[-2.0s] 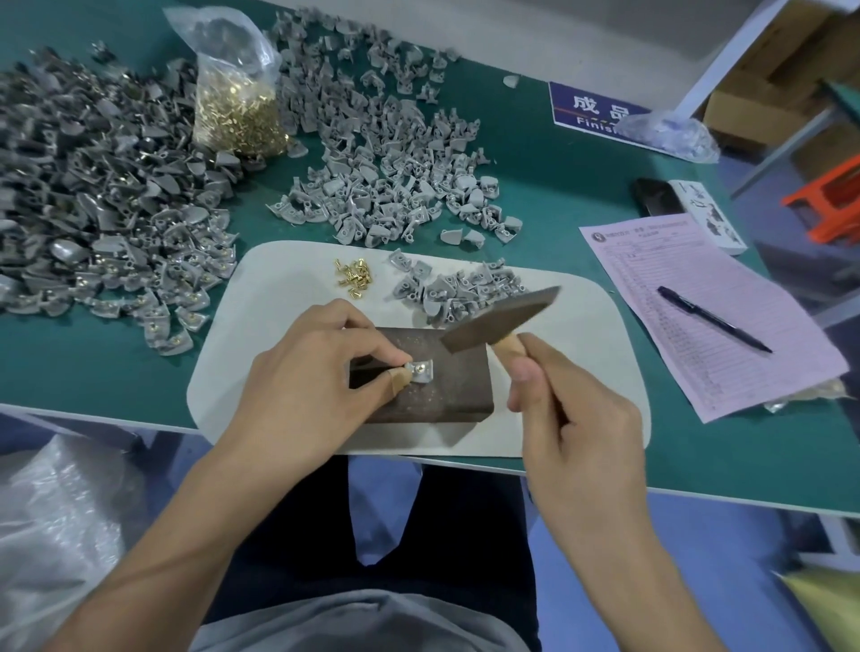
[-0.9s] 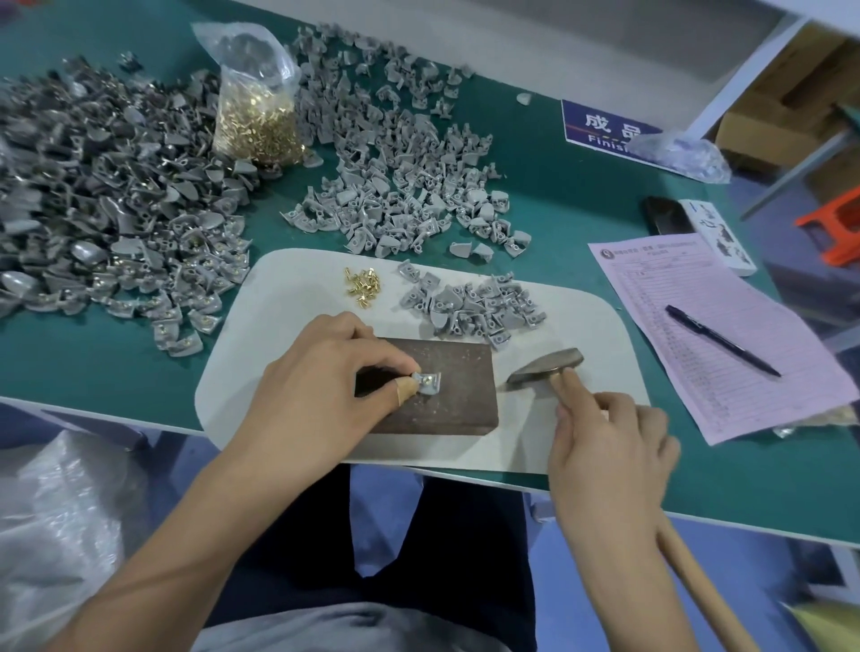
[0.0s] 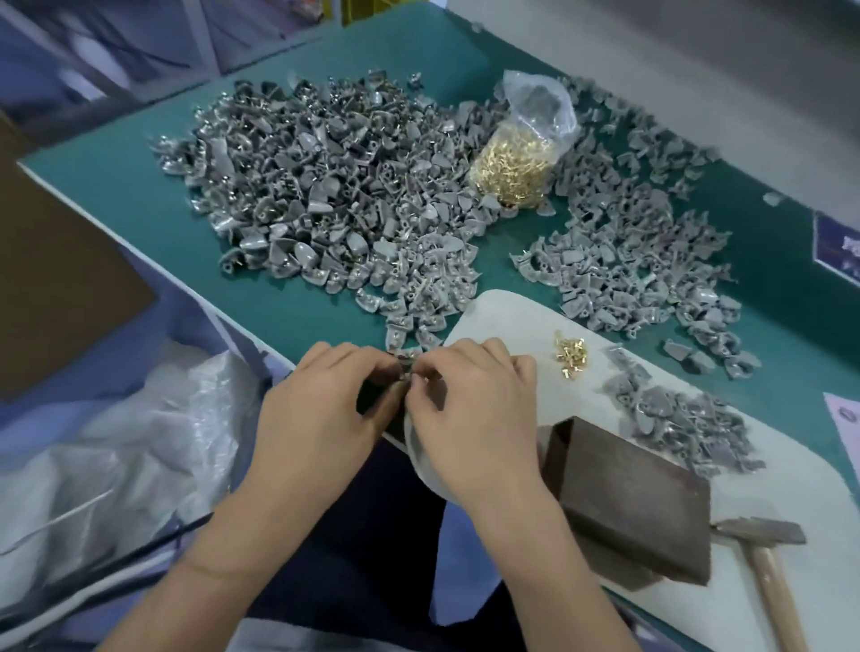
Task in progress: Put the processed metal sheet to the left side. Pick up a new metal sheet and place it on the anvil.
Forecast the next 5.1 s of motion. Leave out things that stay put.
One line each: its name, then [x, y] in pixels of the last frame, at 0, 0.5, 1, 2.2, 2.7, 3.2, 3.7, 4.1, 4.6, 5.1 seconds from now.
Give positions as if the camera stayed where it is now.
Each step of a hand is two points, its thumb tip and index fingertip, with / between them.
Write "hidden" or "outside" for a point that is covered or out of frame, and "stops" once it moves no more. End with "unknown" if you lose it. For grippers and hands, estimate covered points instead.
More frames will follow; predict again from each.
small grey metal piece: hidden hidden hidden hidden [684, 377] [661, 512] [643, 495] stops
left hand: [398, 389]/[395, 377] [456, 371]/[455, 367] [590, 370]/[554, 366] [660, 366]/[655, 372] [687, 370]/[685, 371] [636, 527]/[669, 510] [629, 502]/[641, 494] [632, 500]/[636, 494] [628, 502]/[635, 492] [639, 499]/[638, 488]
right hand: [416, 377]/[415, 379] [485, 363]/[485, 368] [709, 401]/[661, 431] [728, 422]/[725, 425] [742, 425]/[740, 430] [758, 509]/[761, 512] [652, 500]/[647, 498] [654, 499]/[647, 492] [648, 504]/[648, 514] [661, 502]/[664, 487]

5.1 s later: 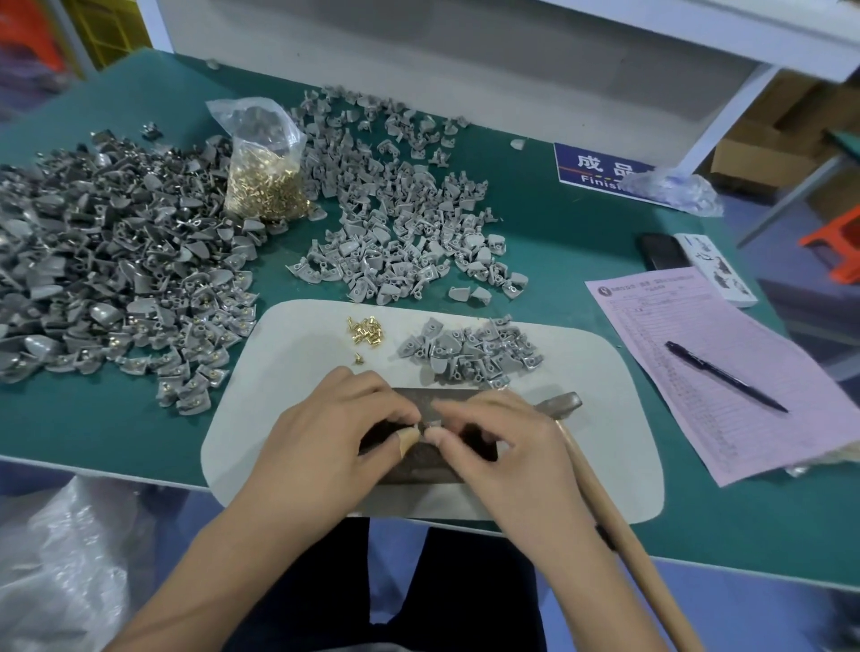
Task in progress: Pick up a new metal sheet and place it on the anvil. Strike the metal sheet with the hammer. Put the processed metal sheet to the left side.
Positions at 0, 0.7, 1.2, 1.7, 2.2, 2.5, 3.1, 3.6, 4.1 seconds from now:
wooden-handled hammer: [570, 449] [499, 426] [480, 412] [493, 416] [576, 437] [572, 451] stops
small grey metal piece: [423, 429] [432, 431] [433, 430] [432, 430] [443, 426] [428, 409] [239, 418] [193, 415] [193, 416]
left hand: [420, 435]/[416, 426] [424, 433]/[418, 429] [417, 435]/[418, 425] [420, 433]/[418, 426] [428, 428]/[426, 426] [411, 409]/[414, 409] [212, 429]/[209, 403] [155, 420]/[146, 395] [362, 354]/[367, 336]
right hand: [436, 429]/[432, 415] [507, 431]/[489, 449] [494, 415]/[473, 403] [499, 429]/[479, 407] [575, 458]/[573, 428] [516, 411]/[513, 399] [248, 411]/[240, 411] [200, 405]/[191, 402] [423, 375]/[415, 373]

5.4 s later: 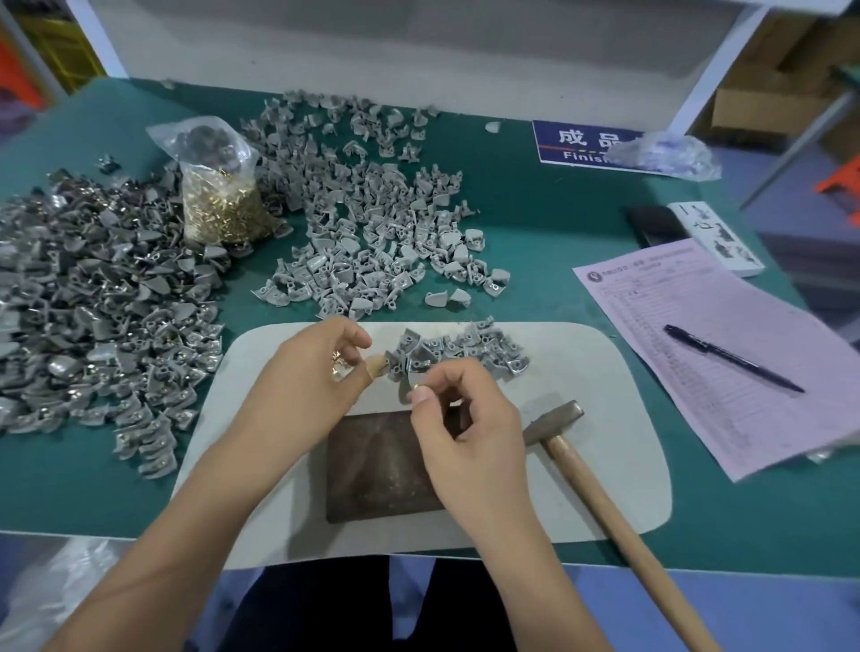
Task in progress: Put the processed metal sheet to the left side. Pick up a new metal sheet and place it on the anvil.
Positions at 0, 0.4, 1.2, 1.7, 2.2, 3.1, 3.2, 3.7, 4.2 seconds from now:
wooden-handled hammer: [568, 462] [568, 462] [568, 462] [568, 462] [568, 462] [551, 419] [500, 433] [464, 444] [450, 455]
small grey metal piece: hidden [375, 354] [399, 455] [399, 453] [400, 455] [409, 450] stops
left hand: [380, 360]/[368, 348] [375, 360]/[376, 355] [388, 467]/[394, 452] [386, 465]/[392, 449] [389, 464]/[393, 449] [391, 457]/[388, 453] [392, 454]/[390, 454] [390, 454]/[391, 448] [389, 453]/[391, 446]
right hand: [419, 394]/[422, 397] [424, 383]/[425, 396] [411, 458]/[406, 468] [405, 451]/[421, 475] [411, 457]/[404, 471] [569, 444]/[546, 459] [520, 455]/[494, 465] [477, 468]/[463, 432] [467, 468]/[454, 430]

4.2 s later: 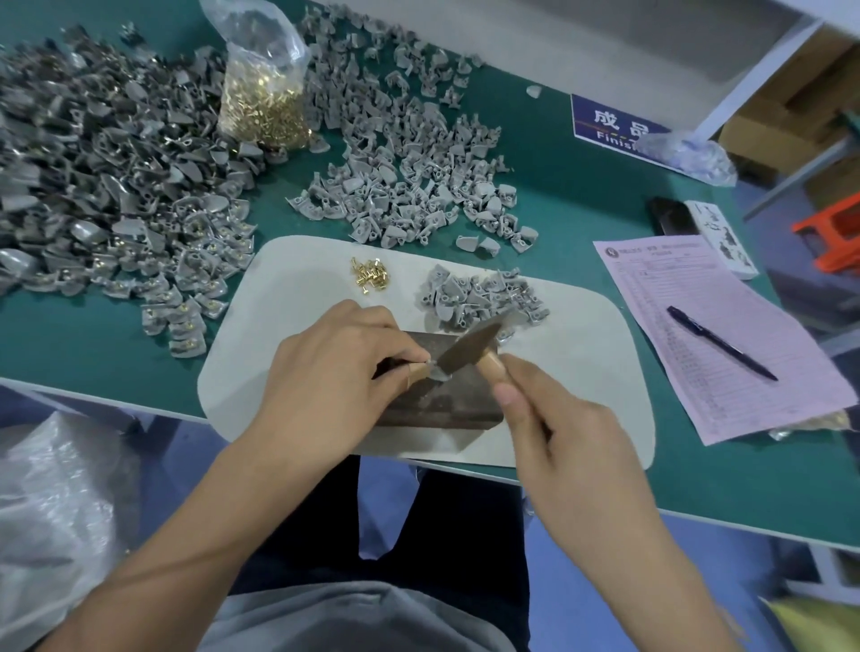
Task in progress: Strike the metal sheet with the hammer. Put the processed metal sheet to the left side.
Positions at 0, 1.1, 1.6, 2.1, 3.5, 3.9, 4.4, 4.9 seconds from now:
wooden-handled hammer: [492, 368] [568, 395] stops
small grey metal piece: [438, 371] [251, 357] [193, 345] [198, 340] stops
left hand: [426, 365]/[427, 359] [236, 370]/[232, 357] [161, 372]/[164, 352] [338, 295]/[345, 279] [371, 282]/[377, 272] [414, 296]/[411, 291] [395, 244]/[392, 245] [370, 233]/[365, 219]
right hand: [515, 376]/[499, 347] [253, 354]/[249, 356] [194, 335]/[193, 332] [430, 296]/[422, 293] [425, 303]/[424, 284] [426, 308]/[426, 291] [436, 308]/[443, 310] [422, 321]/[427, 321]

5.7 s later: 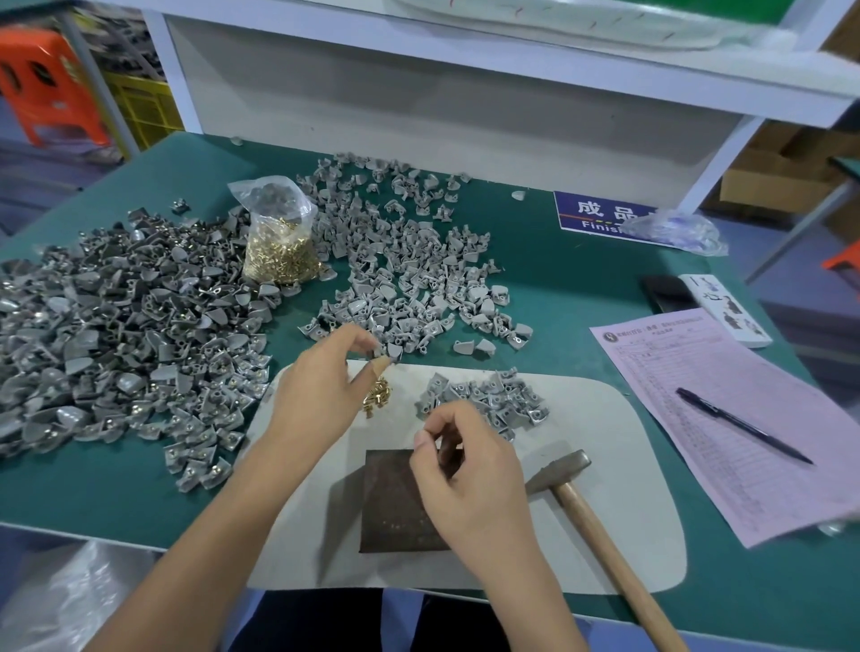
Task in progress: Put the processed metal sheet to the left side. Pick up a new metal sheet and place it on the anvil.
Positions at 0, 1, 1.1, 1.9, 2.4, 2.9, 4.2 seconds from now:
small grey metal piece: [378, 354] [419, 492] [419, 491] [430, 492] [425, 498] [424, 496] [422, 449]
left hand: [384, 357]/[375, 350] [433, 504]/[429, 489] [444, 515]/[428, 473] [423, 497]/[431, 486] [418, 503]/[425, 495] [415, 503]/[419, 490] [409, 453]/[420, 436]
right hand: [419, 442]/[427, 440] [465, 493]/[470, 488] [467, 490]/[470, 490] [442, 494]/[443, 498] [436, 501]/[433, 501] [438, 497]/[431, 505] [428, 437]/[424, 440]

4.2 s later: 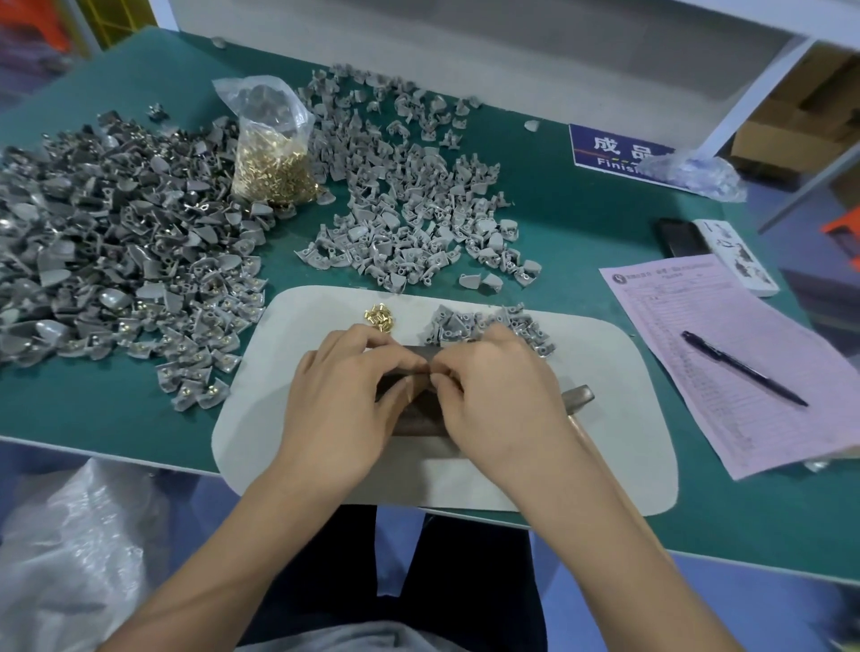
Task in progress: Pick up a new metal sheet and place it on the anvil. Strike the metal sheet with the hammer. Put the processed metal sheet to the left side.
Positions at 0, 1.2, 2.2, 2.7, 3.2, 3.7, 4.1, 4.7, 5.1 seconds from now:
wooden-handled hammer: [578, 425] [477, 370] [508, 357] [586, 391] [571, 420] stops
dark rectangular anvil block: [430, 393] [430, 393] [430, 393] [430, 393] [430, 393] [430, 393] [430, 393] [435, 388] [422, 418]
small grey metal piece: [429, 375] [437, 382] [437, 381] [437, 382] [404, 379] [220, 386] [205, 408] stops
left hand: [414, 379]/[426, 363] [428, 379]/[427, 371] [429, 378]/[427, 369] [427, 381]/[427, 373] [389, 382]/[394, 366] [180, 418]/[173, 396] [176, 413]/[161, 382] [407, 379]/[391, 332] [385, 408]/[382, 357]
right hand: [436, 362]/[430, 366] [492, 366]/[473, 388] [518, 369]/[510, 343] [589, 414]/[588, 376] [417, 376]/[413, 366] [239, 386]/[238, 387] [216, 365]/[218, 364] [508, 396]/[497, 386] [515, 394]/[519, 374]

